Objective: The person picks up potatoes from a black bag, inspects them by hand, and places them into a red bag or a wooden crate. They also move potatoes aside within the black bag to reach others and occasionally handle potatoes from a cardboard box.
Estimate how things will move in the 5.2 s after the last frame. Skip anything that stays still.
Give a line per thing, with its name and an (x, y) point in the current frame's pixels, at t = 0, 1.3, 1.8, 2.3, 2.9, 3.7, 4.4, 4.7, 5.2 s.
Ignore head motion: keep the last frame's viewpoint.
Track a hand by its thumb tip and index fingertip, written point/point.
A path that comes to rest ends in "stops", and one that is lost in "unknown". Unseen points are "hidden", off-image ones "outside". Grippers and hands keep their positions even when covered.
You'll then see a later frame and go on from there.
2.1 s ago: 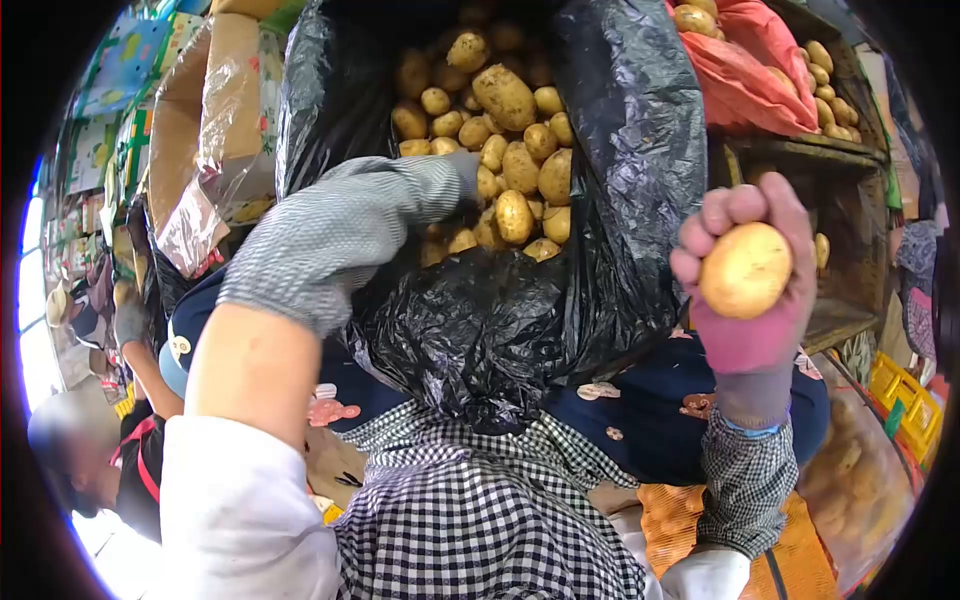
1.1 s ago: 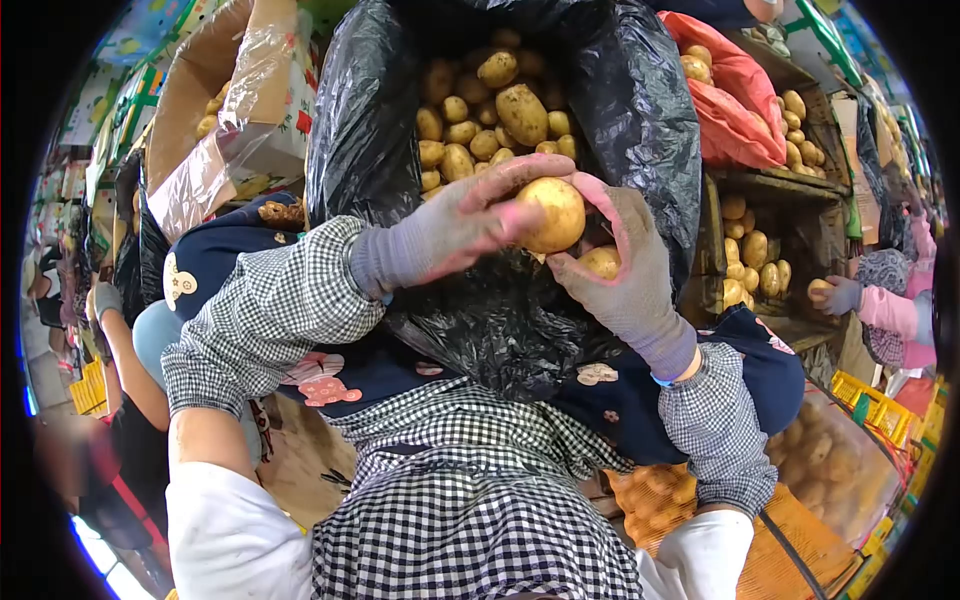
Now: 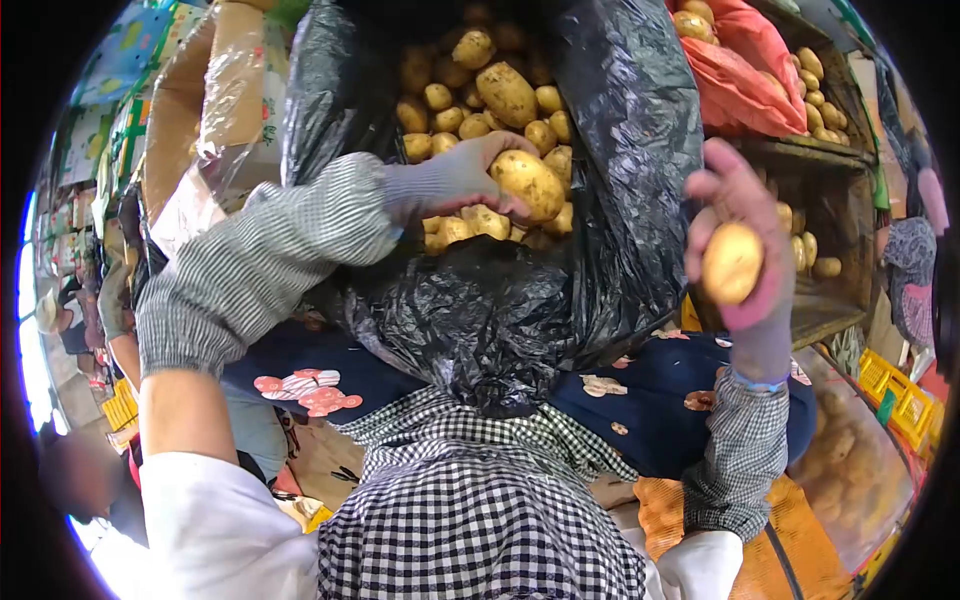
small oval potato: (732, 262) (562, 314) (566, 278) (528, 300) (556, 311) (571, 326) (779, 250) (783, 239) (557, 328)
large brown-patched potato: (526, 184) (504, 216) (508, 245) (479, 265) (503, 212) (518, 216) hidden hidden hidden
large speckled oblong potato: hidden hidden hidden hidden hidden hidden hidden (524, 159) (475, 194)
left hand: (526, 212)/(527, 171) (481, 294)/(497, 153) (487, 239)/(498, 177) (481, 157)/(483, 122) (423, 220)/(488, 161) (464, 216)/(494, 178) (524, 177)/(511, 136) (526, 190)/(519, 136) (466, 213)/(476, 126)
right hand: (750, 199)/(711, 156) (509, 286)/(545, 153) (524, 288)/(520, 183) (489, 307)/(489, 201) (516, 245)/(555, 163) (533, 268)/(564, 179) (793, 232)/(769, 220) (803, 192)/(767, 165) (502, 269)/(518, 190)

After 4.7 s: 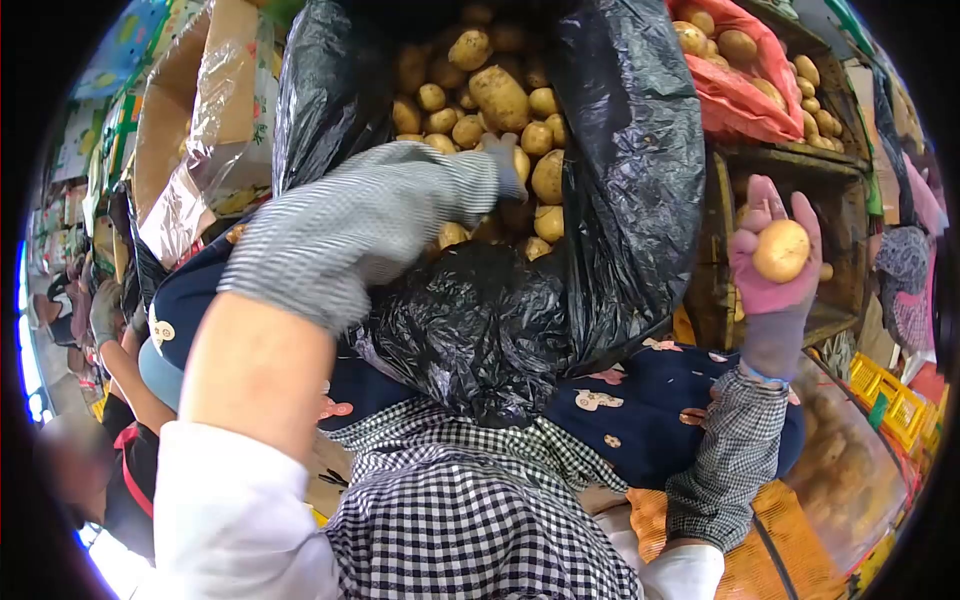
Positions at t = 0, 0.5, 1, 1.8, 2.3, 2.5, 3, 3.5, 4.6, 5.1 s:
small oval potato: (782, 250) (554, 342) (536, 326) (547, 329) (546, 336) (537, 319) (570, 265) (570, 281) (816, 187) (571, 325)
large speckled oblong potato: (518, 163) (477, 200) (478, 206) (483, 218) (480, 220) (485, 222) (496, 204) (514, 227) hidden hidden
large pale oval potato: (549, 175) hidden hidden hidden hidden hidden hidden hidden (547, 156) (514, 193)
left hand: (519, 195)/(513, 140) (463, 224)/(474, 131) (422, 173)/(482, 168) (421, 187)/(489, 178) (429, 195)/(479, 176) (444, 216)/(465, 173) (498, 270)/(479, 138) (513, 264)/(517, 163) (555, 193)/(543, 142) (495, 275)/(491, 120)
right hand: (803, 204)/(767, 176) (500, 283)/(516, 198) (479, 282)/(530, 170) (498, 270)/(516, 195) (489, 267)/(502, 200) (505, 242)/(522, 195) (530, 255)/(551, 162) (518, 272)/(557, 178) (823, 140)/(796, 111) (531, 265)/(562, 154)

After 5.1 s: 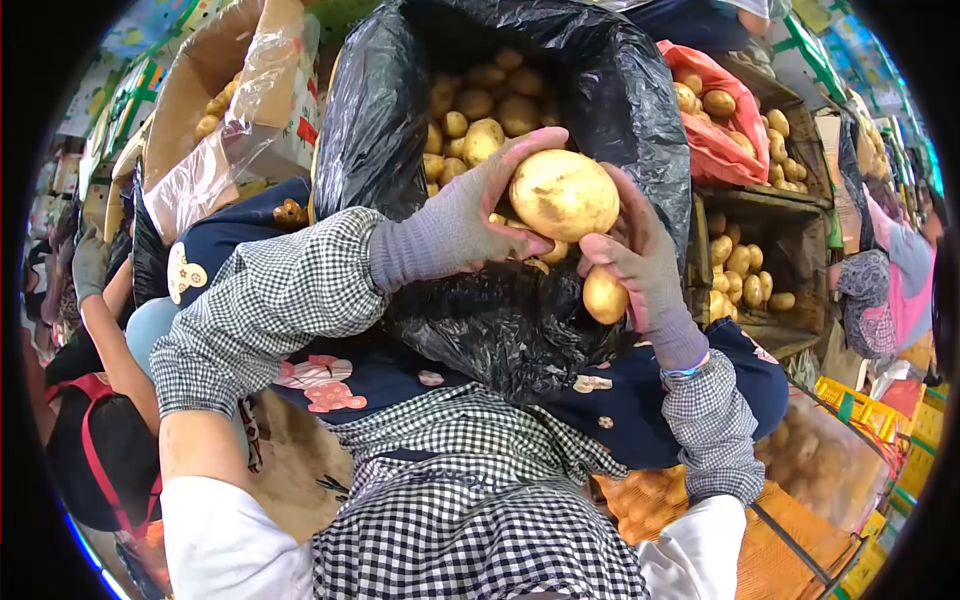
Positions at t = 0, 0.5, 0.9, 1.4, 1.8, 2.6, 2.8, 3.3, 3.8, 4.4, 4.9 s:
small oval potato: (605, 294) (607, 293) (587, 303) (594, 306) (591, 308) (578, 302) (582, 306) (591, 317) (591, 319) (636, 317) (792, 179)
large pale oval potato: (564, 195) (562, 222) (568, 226) (558, 229) (567, 222) (571, 239) (580, 247) (558, 225) (561, 214) (602, 229) hidden
left hand: (550, 252)/(565, 137) (554, 250)/(560, 173) (559, 253)/(563, 183) (557, 259)/(555, 188) (550, 266)/(554, 177) (517, 278)/(531, 253) (525, 281)/(532, 240) (541, 247)/(546, 173) (526, 201)/(537, 180) (515, 184)/(524, 181) (536, 227)/(537, 209)
right hand: (587, 239)/(598, 172) (604, 229)/(601, 188) (584, 238)/(608, 194) (600, 220)/(584, 205) (565, 269)/(589, 188) (558, 278)/(597, 197) (565, 273)/(607, 205) (611, 230)/(551, 240) (569, 261)/(573, 203) (656, 230)/(593, 239) (796, 160)/(779, 156)

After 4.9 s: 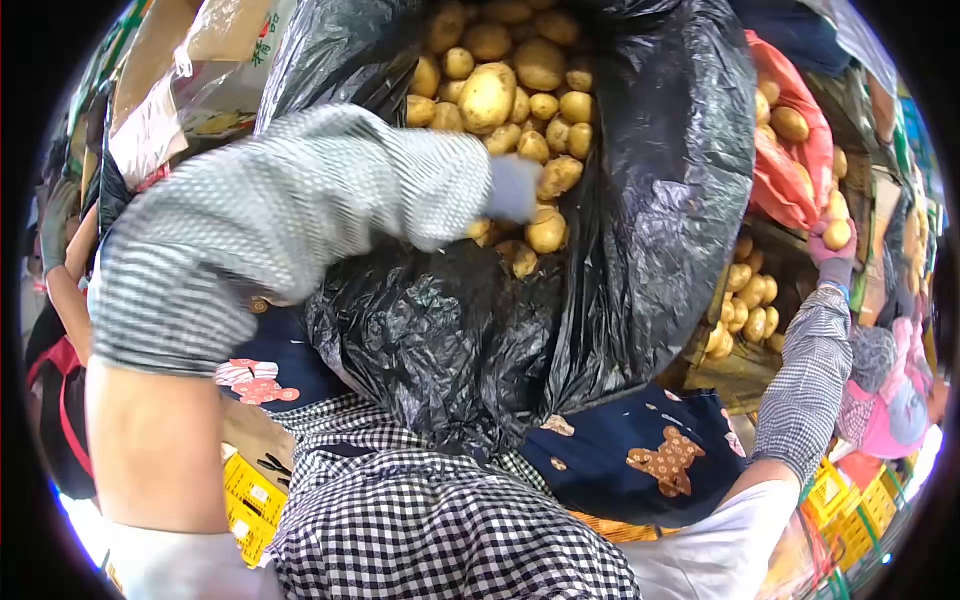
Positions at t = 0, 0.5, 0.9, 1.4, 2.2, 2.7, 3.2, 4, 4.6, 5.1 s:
small oval potato: (837, 234) (818, 361) (556, 422) (550, 420) (553, 408) (560, 424) (578, 432) (562, 431) (745, 323) (766, 390)
plump smooth golden potato: (546, 228) (547, 228) (512, 268) (521, 275) (500, 291) (524, 287) (563, 274) (553, 313) (749, 300) hidden
left hand: (529, 217)/(537, 189) (528, 270)/(565, 217) (457, 377)/(532, 204) (480, 360)/(537, 222) (457, 386)/(508, 232) (482, 393)/(507, 247) (445, 227)/(502, 179) (496, 405)/(558, 254) (478, 193)/(503, 172) (510, 222)/(512, 209)
right hand: (849, 218)/(832, 202) (865, 302)/(838, 239) (522, 380)/(582, 234) (517, 375)/(571, 244) (542, 349)/(528, 259) (550, 360)/(520, 279) (624, 340)/(513, 313) (527, 403)/(597, 239) (767, 300)/(753, 290) (817, 345)/(807, 280)

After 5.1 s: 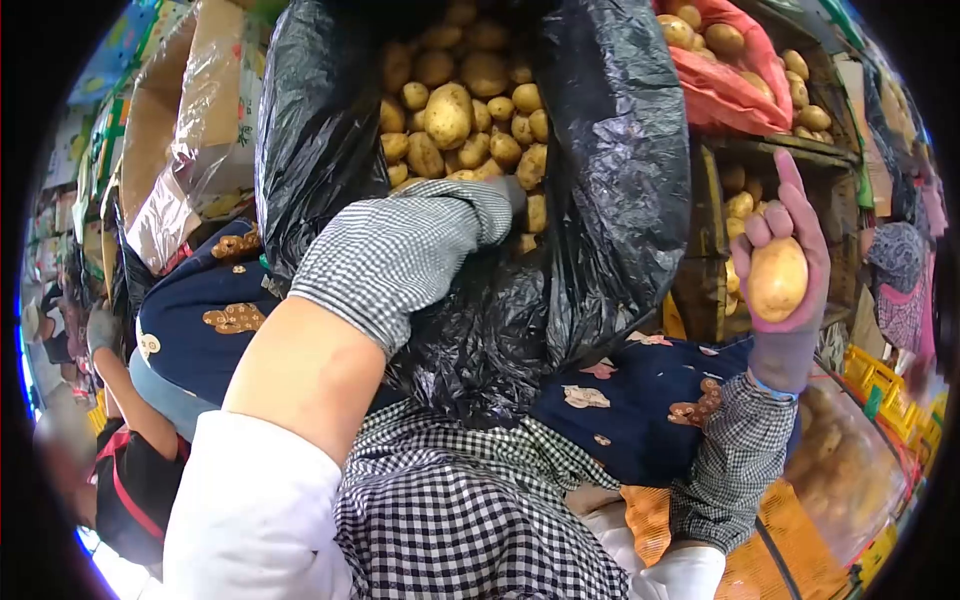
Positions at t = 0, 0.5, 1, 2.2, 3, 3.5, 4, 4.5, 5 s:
small oval potato: (777, 279) (604, 338) (553, 311) (533, 324) (583, 346) hidden hidden hidden hidden
round golden potato: hidden (508, 213) (469, 221) (487, 238) (594, 222) hidden hidden hidden hidden
left hand: (507, 223)/(506, 211) (476, 272)/(508, 140) (449, 290)/(459, 155) (455, 305)/(470, 187) (436, 285)/(461, 255) (328, 225)/(349, 201) (396, 216)/(421, 200) (385, 209)/(383, 215) (426, 177)/(439, 149)
right hand: (806, 207)/(772, 154) (565, 260)/(558, 186) (494, 264)/(511, 161) (484, 303)/(520, 157) (558, 287)/(662, 155) unknown

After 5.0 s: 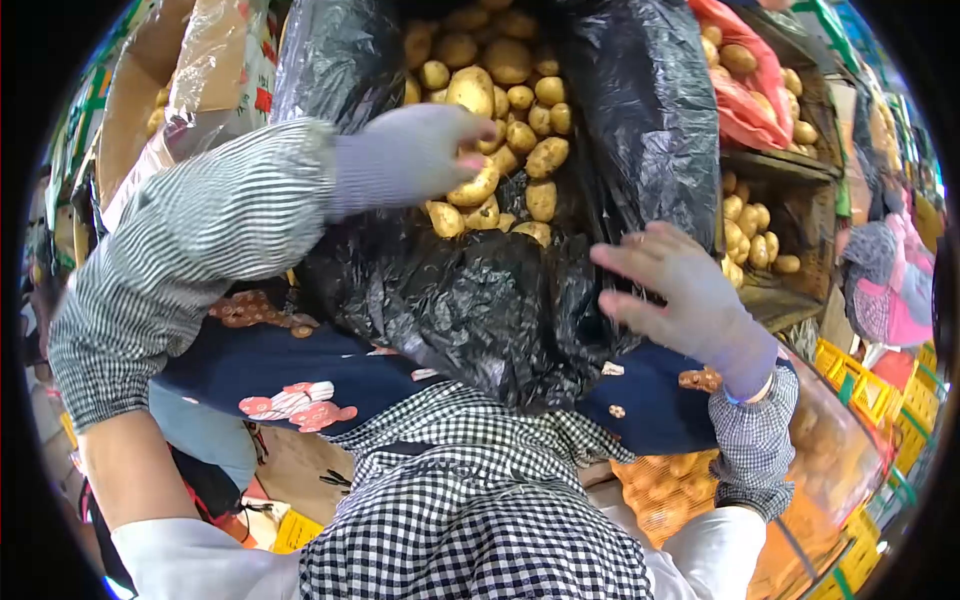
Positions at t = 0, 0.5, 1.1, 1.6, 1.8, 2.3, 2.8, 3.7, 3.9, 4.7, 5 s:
oval yellow potato with dark marks: hidden hidden hidden (556, 41) (633, 130) (601, 182) (603, 191) (623, 200) (624, 208) hidden hidden
left hand: (479, 161)/(488, 133) (533, 238)/(526, 217) (496, 73)/(452, 47) (558, 69)/(561, 29) (624, 183)/(636, 71) (588, 265)/(602, 113) (576, 282)/(596, 104) (597, 271)/(596, 127) (592, 269)/(592, 131) (524, 86)/(501, 66) (535, 69)/(529, 74)
right hand: (620, 298)/(614, 251) (638, 313)/(626, 270) (641, 301)/(631, 259) (695, 241)/(702, 174) (678, 218)/(672, 134) (628, 249)/(651, 142) (637, 253)/(616, 143) (624, 261)/(673, 142) (612, 281)/(666, 143) (778, 231)/(764, 225) (789, 213)/(758, 190)

